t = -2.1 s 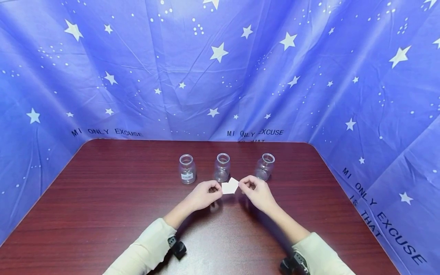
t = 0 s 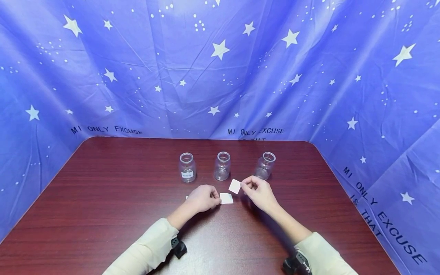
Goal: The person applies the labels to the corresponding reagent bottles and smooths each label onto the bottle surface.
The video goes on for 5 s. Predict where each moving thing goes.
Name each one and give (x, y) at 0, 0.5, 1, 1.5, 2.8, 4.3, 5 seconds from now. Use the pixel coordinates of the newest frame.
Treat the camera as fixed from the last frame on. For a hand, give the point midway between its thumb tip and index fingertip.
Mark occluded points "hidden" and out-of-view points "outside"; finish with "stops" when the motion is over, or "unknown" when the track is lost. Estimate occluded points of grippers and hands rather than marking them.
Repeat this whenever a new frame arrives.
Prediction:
white adhesive label: (234, 186) (231, 187) (228, 187) (227, 188) (227, 185) (225, 176) (224, 175)
left hand: (221, 203) (225, 193) (228, 188) (228, 187) (224, 186) (222, 179) (221, 178)
right hand: (245, 187) (241, 187) (237, 188) (232, 190) (235, 190) (234, 177) (232, 176)

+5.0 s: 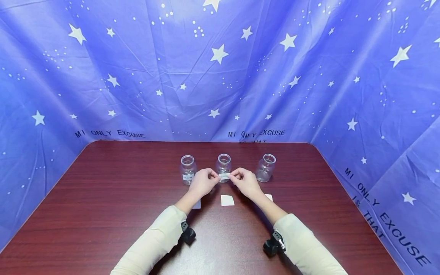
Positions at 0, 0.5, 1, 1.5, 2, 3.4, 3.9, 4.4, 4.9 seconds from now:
left hand: (222, 179) (221, 179) (219, 173) (221, 170) (221, 169) (220, 171) (220, 174) (220, 173) (221, 179)
right hand: (233, 177) (234, 177) (234, 172) (229, 170) (231, 169) (233, 171) (231, 173) (232, 172) (238, 175)

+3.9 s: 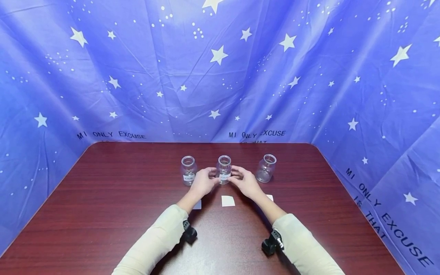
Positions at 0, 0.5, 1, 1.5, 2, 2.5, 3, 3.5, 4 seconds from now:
left hand: (221, 175) (220, 174) (222, 179) (239, 188) (257, 196) (264, 200) stops
right hand: (232, 173) (233, 173) (238, 175) (251, 181) (264, 190) (273, 197) (274, 201) (274, 201) (275, 197)

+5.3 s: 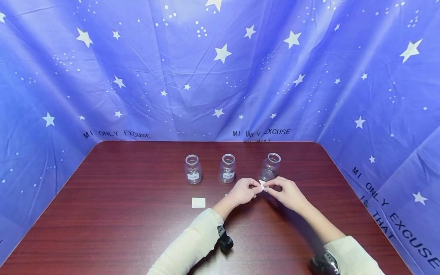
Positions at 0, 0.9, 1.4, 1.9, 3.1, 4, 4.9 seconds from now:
white adhesive label: (263, 185) (264, 185) (267, 180) (275, 177) (269, 182) (264, 184) (259, 185)
white label backing paper: (262, 186) (264, 186) (264, 185) (264, 188) (263, 200) stops
left hand: (266, 191) (265, 190) (263, 191) (263, 195) (259, 205) (260, 188) (259, 183)
right hand: (268, 189) (272, 186) (278, 181) (286, 176) (280, 181) (274, 183) (265, 185)

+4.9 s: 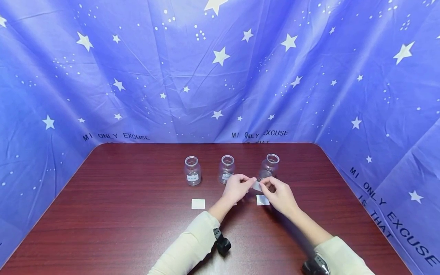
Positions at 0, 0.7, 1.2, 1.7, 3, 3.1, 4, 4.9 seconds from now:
white adhesive label: (258, 186) (257, 182) (259, 181) (259, 181) (267, 179) stops
left hand: (258, 183) (257, 184) (256, 183) (256, 183) (264, 181) (265, 181) (268, 178) (268, 176)
right hand: (264, 186) (262, 189) (262, 188) (263, 189) (275, 182) (276, 182) (278, 180) (278, 178)

